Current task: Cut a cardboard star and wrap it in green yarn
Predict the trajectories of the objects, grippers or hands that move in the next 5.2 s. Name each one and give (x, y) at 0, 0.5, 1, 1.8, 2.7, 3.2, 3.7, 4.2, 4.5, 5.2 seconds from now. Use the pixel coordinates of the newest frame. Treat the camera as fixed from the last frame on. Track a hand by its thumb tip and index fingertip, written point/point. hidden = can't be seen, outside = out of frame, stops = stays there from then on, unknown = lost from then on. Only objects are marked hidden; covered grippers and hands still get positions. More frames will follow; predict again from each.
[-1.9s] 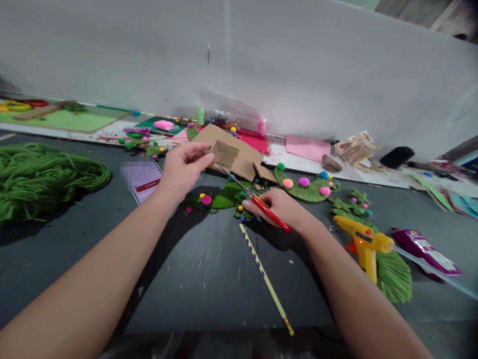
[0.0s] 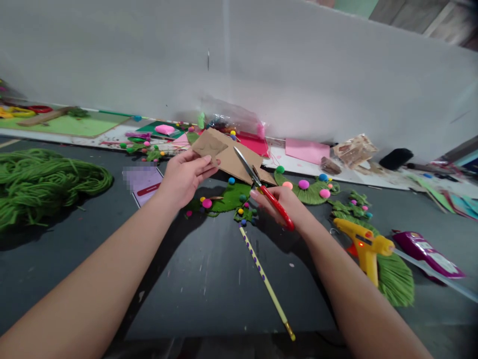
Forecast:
small brown cardboard star piece: (209, 147) (217, 149) (223, 153) (223, 156) (214, 147) (222, 150) stops
scissors with red and yellow handles: (261, 187) (258, 190) (258, 189) (257, 189) (260, 191) (254, 197) stops
left hand: (214, 159)/(213, 152) (224, 160)/(221, 158) (229, 165)/(228, 164) (231, 167)/(230, 166) (219, 157)/(213, 156) (219, 158)/(213, 147) stops
right hand: (248, 196)/(266, 210) (248, 193)/(256, 209) (246, 194)/(261, 208) (243, 195)/(267, 210) (248, 199)/(268, 209) (242, 207)/(265, 214) (243, 204)/(268, 214) stops

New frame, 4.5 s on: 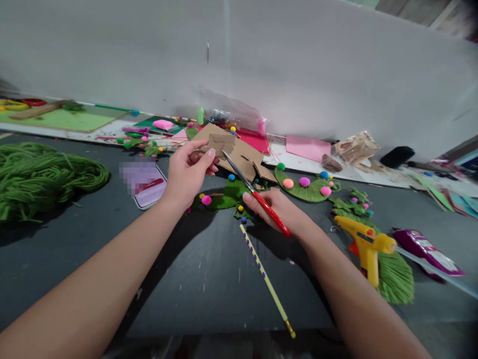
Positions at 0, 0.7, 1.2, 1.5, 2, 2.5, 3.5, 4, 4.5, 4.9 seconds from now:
small brown cardboard star piece: (221, 145) (222, 146) (222, 146) (222, 146) (222, 146) (222, 146) (221, 147) (221, 147) (208, 148) (208, 148)
left hand: (218, 152)/(212, 143) (219, 152)/(212, 143) (217, 153)/(212, 143) (217, 153)/(212, 143) (217, 152)/(212, 142) (217, 153)/(213, 143) (217, 154)/(211, 146) (216, 153)/(211, 146) (203, 152)/(197, 140) (205, 150)/(195, 139)

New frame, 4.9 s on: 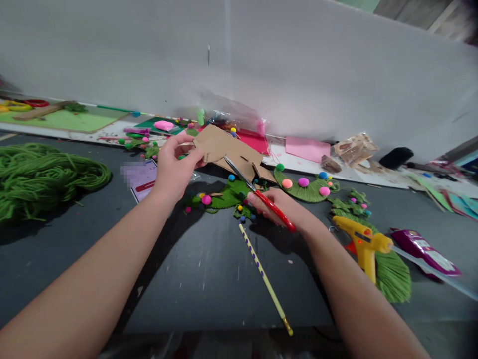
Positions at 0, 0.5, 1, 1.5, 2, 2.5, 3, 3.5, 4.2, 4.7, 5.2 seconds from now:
small brown cardboard star piece: (208, 149) (226, 153) stops
left hand: (205, 150)/(195, 140) (221, 159)/(213, 148) (223, 160)/(214, 150) stops
right hand: (247, 198)/(267, 211) (247, 194)/(265, 209) (246, 195)/(267, 208) (245, 195)/(265, 211) (243, 194)/(259, 212) (242, 195)/(260, 211) (243, 198)/(263, 210) (243, 194)/(261, 211) (249, 194)/(255, 213) (248, 193)/(254, 213) (254, 189)/(256, 213)

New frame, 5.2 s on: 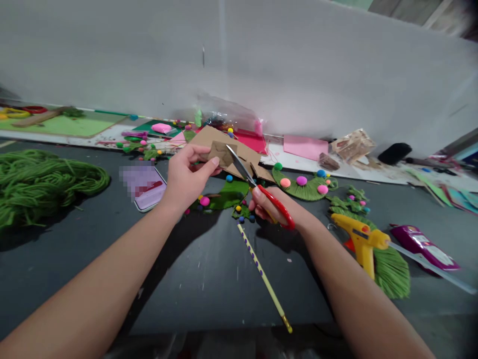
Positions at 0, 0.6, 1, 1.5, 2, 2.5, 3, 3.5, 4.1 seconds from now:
scissors with red and yellow handles: (257, 185) (256, 187) (258, 189) (259, 192) (258, 191) (256, 189) (253, 191) (255, 189) (249, 194)
left hand: (221, 161)/(211, 153) (219, 162)/(210, 154) (221, 164)/(211, 157) (211, 158)/(201, 151) (218, 162)/(208, 153) (223, 165)/(214, 159) (221, 164)/(213, 158) (212, 158)/(204, 147) (212, 154)/(203, 143)
right hand: (250, 190)/(254, 213) (252, 186)/(253, 214) (255, 183)/(253, 215) (257, 181)/(253, 218) (251, 185)/(250, 218) (245, 186)/(251, 216) (238, 188)/(256, 215) (244, 185)/(251, 214) (239, 198)/(249, 218)

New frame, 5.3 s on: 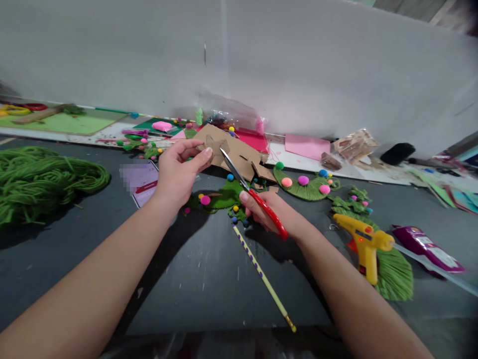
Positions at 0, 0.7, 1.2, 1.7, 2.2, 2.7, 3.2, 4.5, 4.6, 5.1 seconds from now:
left hand: (214, 151)/(205, 144) (214, 152)/(205, 145) (213, 152)/(204, 145) (214, 153)/(204, 146) (213, 153)/(205, 145) (213, 154)/(205, 147) (214, 154)/(204, 147) (204, 149)/(197, 141) (203, 148)/(197, 142) (208, 150)/(203, 144)
right hand: (239, 196)/(251, 218) (238, 200)/(251, 218) (238, 199)/(251, 218) (240, 197)/(250, 218) (236, 199)/(253, 218) (235, 197)/(256, 218) (235, 199)/(255, 217) (242, 205)/(258, 218) (242, 203)/(259, 218) (244, 200)/(258, 218)

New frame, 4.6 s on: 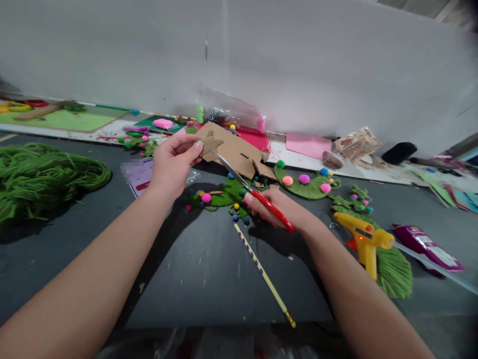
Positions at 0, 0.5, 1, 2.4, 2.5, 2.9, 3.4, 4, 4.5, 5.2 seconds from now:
small brown cardboard star piece: (210, 145) (216, 146) (217, 148) (216, 150) (216, 150) (214, 149) (233, 156) (240, 167) (217, 149) (222, 154)
scissors with red and yellow handles: (253, 192) (253, 192) (253, 193) (251, 193) (250, 193) (251, 194) (288, 167) (289, 163) (261, 176) (253, 183)
left hand: (204, 146)/(198, 139) (210, 148)/(204, 141) (211, 148)/(206, 141) (210, 149)/(205, 144) (210, 149)/(205, 144) (208, 147)/(203, 143) (232, 163)/(226, 156) (242, 176)/(237, 165) (219, 151)/(211, 142) (224, 157)/(218, 149)
right hand: (243, 201)/(259, 216) (245, 198)/(259, 215) (243, 201)/(260, 216) (238, 206)/(260, 216) (237, 207)/(260, 216) (239, 206)/(262, 216) (263, 170)/(264, 182) (262, 175)/(265, 173) (250, 180)/(255, 199) (244, 184)/(250, 205)

